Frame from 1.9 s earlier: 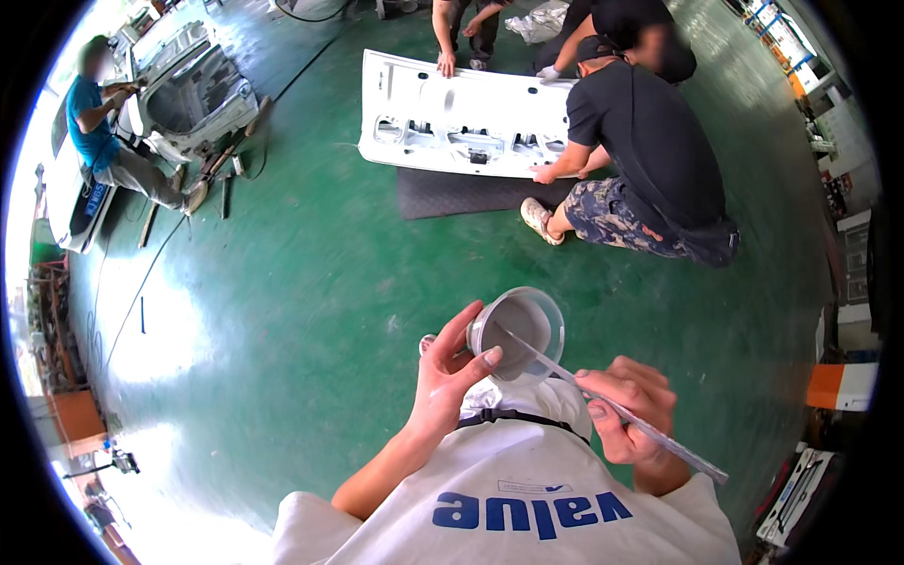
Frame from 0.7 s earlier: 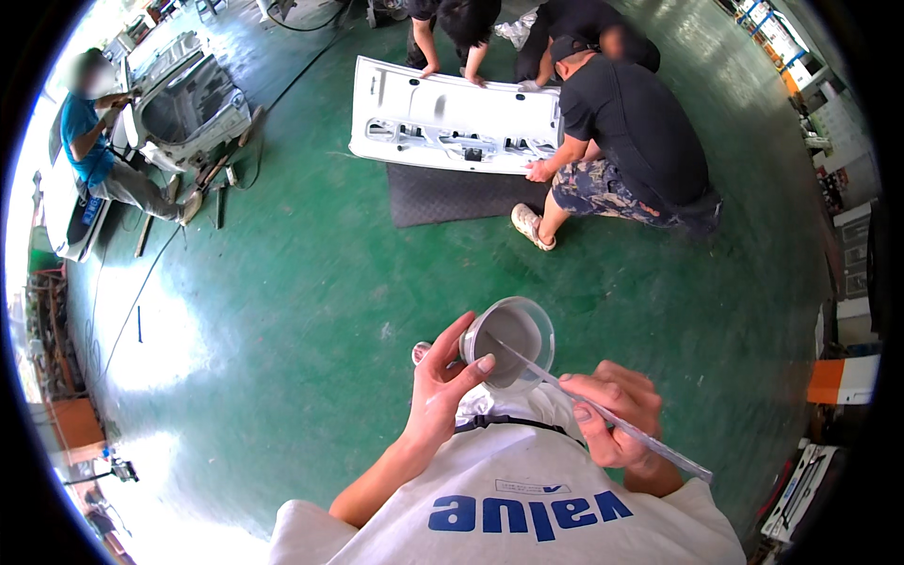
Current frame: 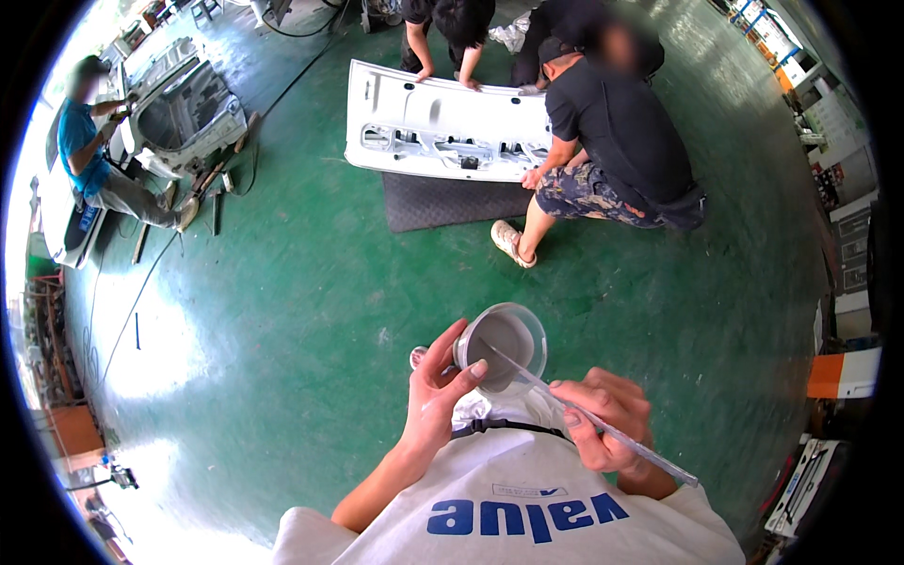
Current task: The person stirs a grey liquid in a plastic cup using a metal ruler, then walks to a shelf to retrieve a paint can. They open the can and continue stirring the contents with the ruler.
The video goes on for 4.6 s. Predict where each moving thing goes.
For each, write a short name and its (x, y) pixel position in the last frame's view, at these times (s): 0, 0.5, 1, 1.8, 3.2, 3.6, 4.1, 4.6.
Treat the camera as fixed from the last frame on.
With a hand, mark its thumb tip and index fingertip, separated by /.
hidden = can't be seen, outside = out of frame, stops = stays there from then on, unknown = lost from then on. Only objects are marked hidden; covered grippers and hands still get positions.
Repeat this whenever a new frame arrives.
metal ruler: (593, 417) (584, 426) (593, 422) (583, 409) (584, 420) (578, 430) (578, 441) (589, 428)
right hand: (574, 405)/(558, 389) (566, 416)/(550, 401) (570, 413)/(558, 391) (566, 399)/(549, 382) (564, 407)/(550, 394) (558, 418)/(544, 405) (557, 427)/(544, 415) (569, 415)/(555, 401)

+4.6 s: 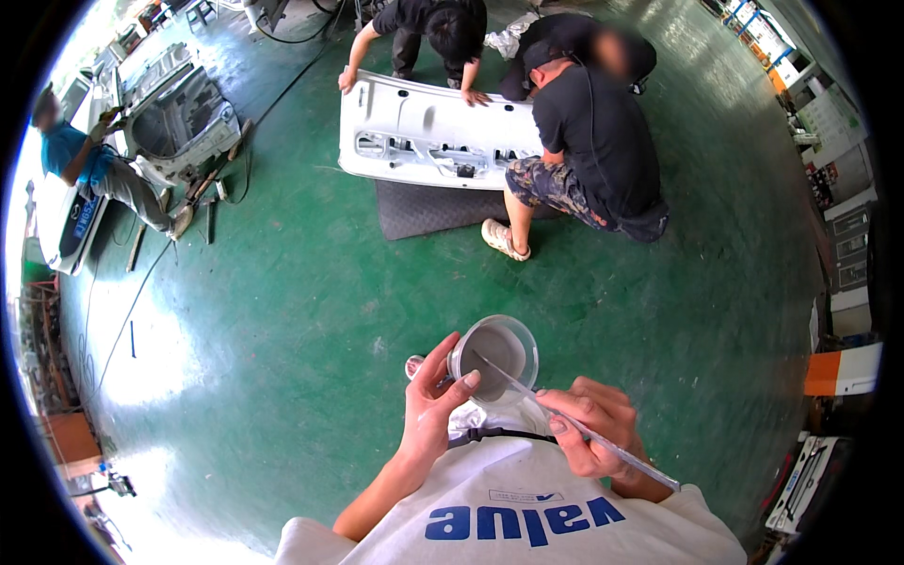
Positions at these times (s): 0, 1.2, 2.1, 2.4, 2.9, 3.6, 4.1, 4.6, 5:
clear plastic cup of grey liquid: (494, 359) (490, 350) (489, 351) (490, 352) (506, 344) (646, 392) (742, 400) (792, 348) (808, 310)
metal ruler: (579, 425) (579, 412) (569, 410) (574, 411) (631, 392) (716, 438) (778, 426) (817, 362) (828, 323)
left hand: (476, 376)/(456, 338) (473, 368)/(454, 330) (470, 368)/(453, 332) (472, 370)/(455, 333) (482, 356)/(468, 315) (641, 395)/(621, 358) (745, 392)/(731, 375) (794, 341)/(784, 333) (809, 305)/(802, 298)
right hand: (560, 413)/(545, 399) (558, 404)/(547, 385) (555, 404)/(542, 390) (557, 407)/(546, 391) (614, 385)/(607, 363) (703, 429)/(709, 416) (773, 421)/(777, 412) (815, 360)/(814, 356) (827, 319)/(825, 317)

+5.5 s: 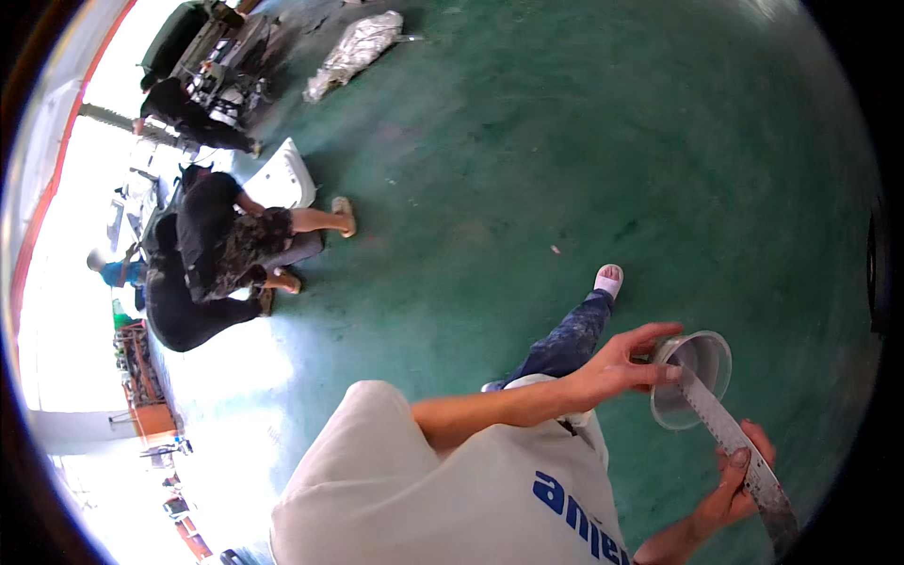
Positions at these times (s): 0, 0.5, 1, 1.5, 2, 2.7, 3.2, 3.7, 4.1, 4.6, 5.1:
clear plastic cup of grey liquid: (691, 379) (828, 172) (836, 91) hidden hidden hidden hidden hidden hidden hidden hidden
metal ruler: (740, 451) (861, 206) hidden hidden hidden hidden hidden hidden hidden hidden hidden
left hand: (675, 373)/(680, 329) (823, 158)/(808, 156) (833, 84)/(821, 83) unknown

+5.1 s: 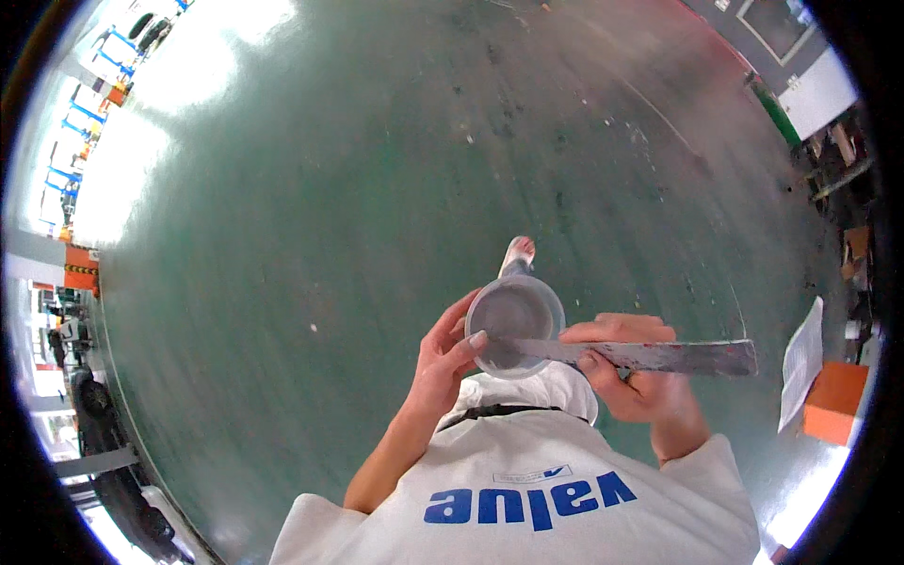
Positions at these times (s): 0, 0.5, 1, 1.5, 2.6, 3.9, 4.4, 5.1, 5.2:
clear plastic cup of grey liquid: (514, 326) (442, 27) outside outside outside outside outside stops
metal ruler: (624, 355) outside outside outside outside outside stops
left hand: (483, 333)/(477, 290) (419, 28)/(418, 36) outside outside outside outside outside stops
right hand: (589, 345)/(572, 327) outside outside outside outside outside outside stops

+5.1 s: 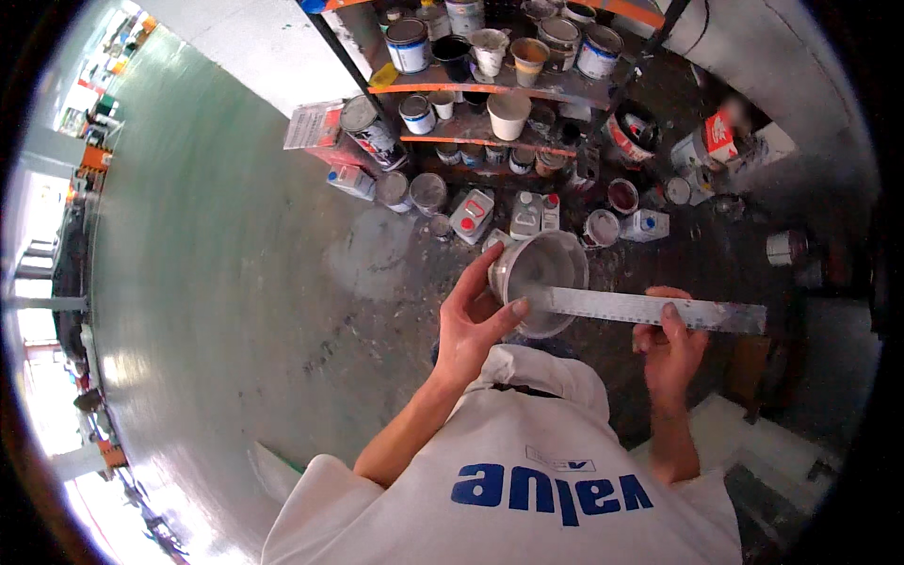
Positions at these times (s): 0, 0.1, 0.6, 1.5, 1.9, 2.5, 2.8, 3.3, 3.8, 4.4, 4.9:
clear plastic cup of grey liquid: (540, 282) (543, 280) (530, 257) (530, 238) (535, 239) (518, 236) (523, 243) (540, 250) (536, 252) (522, 238) (529, 239)
metal ruler: (647, 309) (632, 299) (678, 261) (703, 244) (715, 252) (646, 285) (661, 269) (709, 258) (711, 261) (659, 316) (668, 312)
left hand: (524, 306)/(498, 247) (527, 303)/(498, 246) (491, 272)/(485, 233) (489, 251)/(489, 216) (494, 253)/(494, 214) (524, 293)/(465, 202) (490, 273)/(470, 214) (496, 269)/(500, 230) (491, 271)/(497, 229) (488, 253)/(483, 222) (497, 249)/(489, 213)
right hand: (665, 310)/(651, 296) (664, 297)/(648, 284) (742, 276)/(726, 250) (796, 289)/(781, 250) (797, 301)/(784, 259) (681, 293)/(660, 271) (728, 289)/(708, 262) (787, 290)/(771, 256) (793, 297)/(780, 259) (656, 331)/(647, 308) (652, 318)/(639, 294)

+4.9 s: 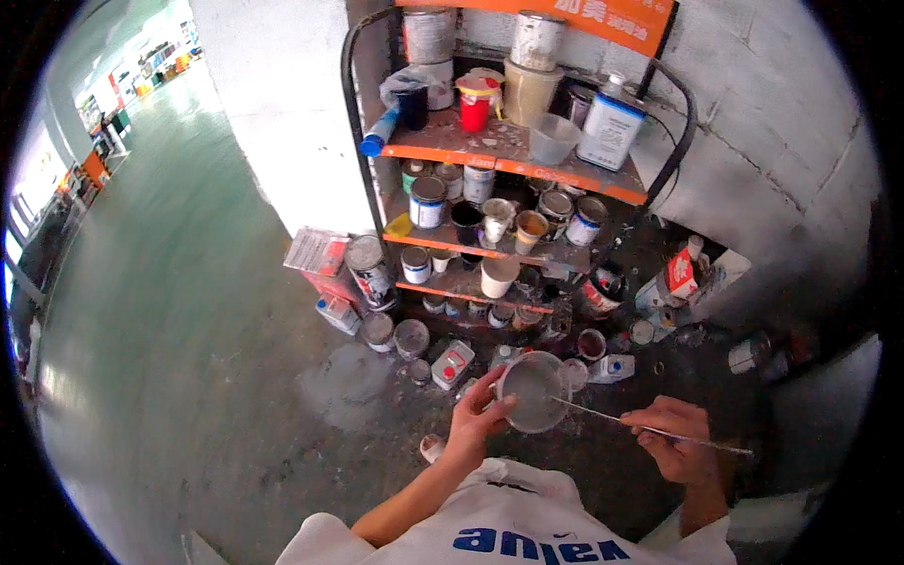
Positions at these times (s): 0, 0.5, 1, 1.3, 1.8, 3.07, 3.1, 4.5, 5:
clear plastic cup of grey liquid: (534, 391) (523, 395) (517, 394) (516, 395) (514, 396) (502, 378) (506, 377) (535, 376) (486, 227)
metal ruler: (650, 429) (640, 430) (623, 436) (622, 436) (633, 419) (631, 410) (628, 410) (622, 416) (668, 430)
left hand: (510, 400)/(499, 370) (501, 400)/(492, 372) (498, 400)/(491, 373) (494, 399)/(488, 373) (492, 397)/(486, 372) (476, 386)/(472, 366) (477, 387)/(473, 366) (504, 383)/(505, 366) (456, 220)/(466, 227)
right hand: (638, 436)/(629, 422) (626, 435)/(617, 420) (612, 439)/(603, 424) (611, 447)/(607, 425) (639, 426)/(629, 422) (676, 424)/(660, 413) (670, 421)/(653, 412) (658, 434)/(652, 416) (669, 424)/(664, 420)

